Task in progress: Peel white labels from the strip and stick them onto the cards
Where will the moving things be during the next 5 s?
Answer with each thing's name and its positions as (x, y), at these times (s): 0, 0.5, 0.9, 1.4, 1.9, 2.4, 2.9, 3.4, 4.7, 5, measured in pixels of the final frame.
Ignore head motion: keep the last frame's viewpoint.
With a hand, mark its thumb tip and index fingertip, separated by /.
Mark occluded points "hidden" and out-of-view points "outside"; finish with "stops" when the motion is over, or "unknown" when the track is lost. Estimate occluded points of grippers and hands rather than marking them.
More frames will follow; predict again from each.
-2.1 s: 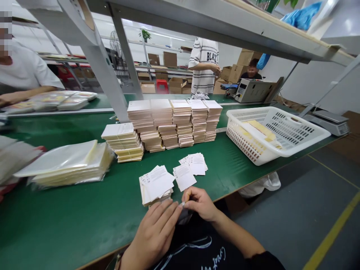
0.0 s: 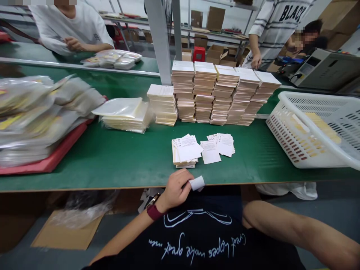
white label strip: (196, 183) (200, 183) (198, 183) (194, 179) (186, 173) (187, 173) (187, 175) (183, 174) (187, 173) (188, 173)
white label: hidden hidden hidden (220, 175) (191, 150) (191, 153) hidden hidden hidden hidden
white printed card: (190, 150) (190, 150) (190, 150) (190, 150) (190, 150) (190, 150) (193, 150) (204, 150) hidden hidden
left hand: (191, 180)/(195, 182) (193, 181)/(196, 184) (194, 181)/(198, 184) (179, 172)/(183, 173) (179, 172)/(185, 170) (180, 171)/(186, 169) (180, 171)/(186, 168) (175, 172)/(177, 174) (180, 172)/(186, 168) (180, 171)/(187, 169)

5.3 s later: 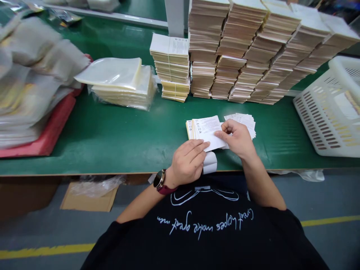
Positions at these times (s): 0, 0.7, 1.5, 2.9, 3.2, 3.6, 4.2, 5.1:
white label strip: (210, 163) (211, 164) (218, 163) (210, 164) (211, 164) (213, 167) (211, 164) (210, 163)
white printed card: (211, 133) (231, 135) hidden hidden hidden hidden hidden hidden
white printed card: hidden (211, 134) (211, 134) (230, 132) (233, 136) (233, 136) hidden hidden
left hand: (201, 159)/(209, 156) (203, 161)/(201, 165) (203, 158)/(207, 158) (201, 159)/(202, 161) (201, 159)/(201, 164) (204, 163)/(213, 161) (201, 161)/(208, 158) (201, 158)/(207, 158)
right hand: (215, 132)/(222, 134) (222, 161)/(223, 155) (239, 138)/(243, 142) (235, 130)/(236, 130) (223, 161)/(224, 155) (219, 163)/(221, 165) (228, 128)/(232, 130) (210, 132)/(218, 129)

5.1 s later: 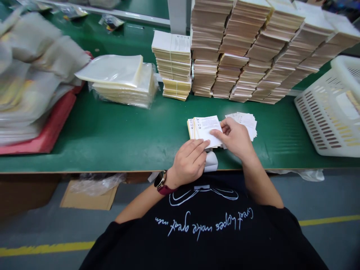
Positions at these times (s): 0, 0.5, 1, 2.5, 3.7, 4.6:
white printed card: (210, 131) (224, 127) (235, 136) hidden hidden hidden
white printed card: hidden hidden (212, 133) (211, 132) (234, 137) hidden
left hand: (203, 157)/(208, 156) (203, 158)/(207, 157) (202, 162)/(202, 166) (203, 159)/(208, 158) stops
right hand: (211, 130)/(219, 127) (230, 123)/(235, 133) (220, 165)/(221, 162) (212, 131)/(220, 129) (221, 164)/(224, 162) (215, 126)/(219, 127)

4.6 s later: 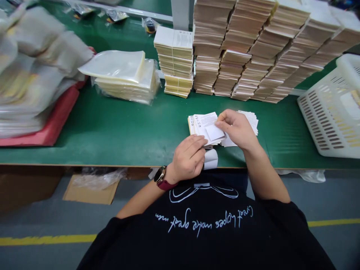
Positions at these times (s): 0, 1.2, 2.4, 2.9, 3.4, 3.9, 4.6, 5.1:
white label strip: (211, 159) (207, 161) (209, 159) (210, 158) (210, 160) (212, 161) (211, 163) (213, 167)
white printed card: (210, 127) (236, 128) hidden hidden hidden hidden hidden hidden
white printed card: hidden (210, 128) (210, 128) (210, 128) (214, 127) (240, 127) (239, 130) (239, 130)
left hand: (202, 156)/(207, 155) (197, 157)/(198, 161) (199, 155)/(208, 154) (201, 154)/(209, 152) (203, 154)/(209, 153) (204, 156)/(201, 159) (207, 158)/(202, 163) (207, 160)/(210, 160)
right hand: (215, 123)/(219, 125) (236, 134)/(240, 133) (221, 121)/(226, 123) (216, 126)/(216, 129) (217, 126)/(222, 130) (246, 126)/(249, 131) (219, 162)/(220, 161) (229, 165)/(232, 169)

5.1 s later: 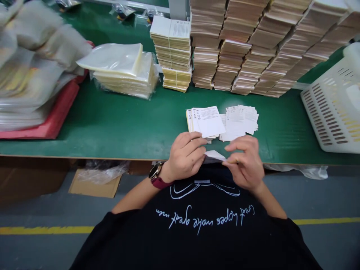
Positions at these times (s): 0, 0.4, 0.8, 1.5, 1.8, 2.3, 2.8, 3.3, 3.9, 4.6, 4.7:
white label strip: (210, 159) (207, 151) (208, 151) (208, 152) (203, 152) (209, 154) (211, 158) (209, 151) (209, 151) (209, 153) (210, 154)
white label: (216, 155) (224, 120) (210, 125) hidden hidden hidden hidden hidden hidden hidden hidden
white printed card: (211, 121) (211, 121) (211, 121) (221, 118) (238, 120) (236, 123) (236, 123) hidden hidden hidden hidden
white printed card: hidden hidden hidden hidden (212, 121) (212, 121) (212, 121) (212, 121) (212, 122) (234, 124) (234, 124)
left hand: (203, 152)/(206, 152) (200, 146)/(205, 144) (200, 146)/(205, 145) (200, 147)/(204, 146) (194, 149)/(196, 151) (201, 153)/(205, 148) (203, 152)/(211, 152) (200, 145)/(207, 145) (203, 144)/(208, 145) (201, 150)/(197, 154) (202, 151)/(198, 156)
right hand: (225, 157)/(228, 161) (229, 112)/(234, 113) (213, 118)/(217, 119) (231, 114)/(236, 125) (243, 128)/(246, 125) (218, 157)/(219, 156) (220, 155)/(222, 158) (218, 116)/(223, 115) (214, 121)/(220, 119) (223, 145)/(226, 140) (218, 155)/(219, 151)

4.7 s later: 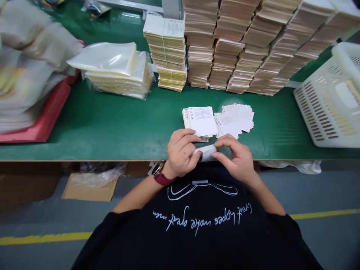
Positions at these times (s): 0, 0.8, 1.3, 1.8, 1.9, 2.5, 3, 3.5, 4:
white label: hidden (221, 119) (205, 125) hidden hidden hidden hidden hidden hidden
white printed card: (204, 121) (204, 121) (204, 121) (206, 119) (206, 119) (231, 124) (230, 124) hidden hidden
white label: hidden hidden hidden hidden hidden hidden hidden (221, 121) (206, 122)
left hand: (199, 150)/(195, 155) (194, 146)/(200, 144) (195, 146)/(202, 144) (197, 145)/(202, 145) (197, 145)/(202, 145) (196, 147)/(197, 149) (198, 151)/(206, 147) (193, 146)/(199, 144) (195, 146)/(200, 144)
right hand: (215, 153)/(216, 149) (228, 114)/(233, 117) (206, 119)/(211, 121) (207, 120)/(216, 123) (208, 120)/(216, 123) (233, 127)/(239, 129) (213, 153)/(214, 153) (226, 115)/(229, 117) (212, 115)/(213, 117)

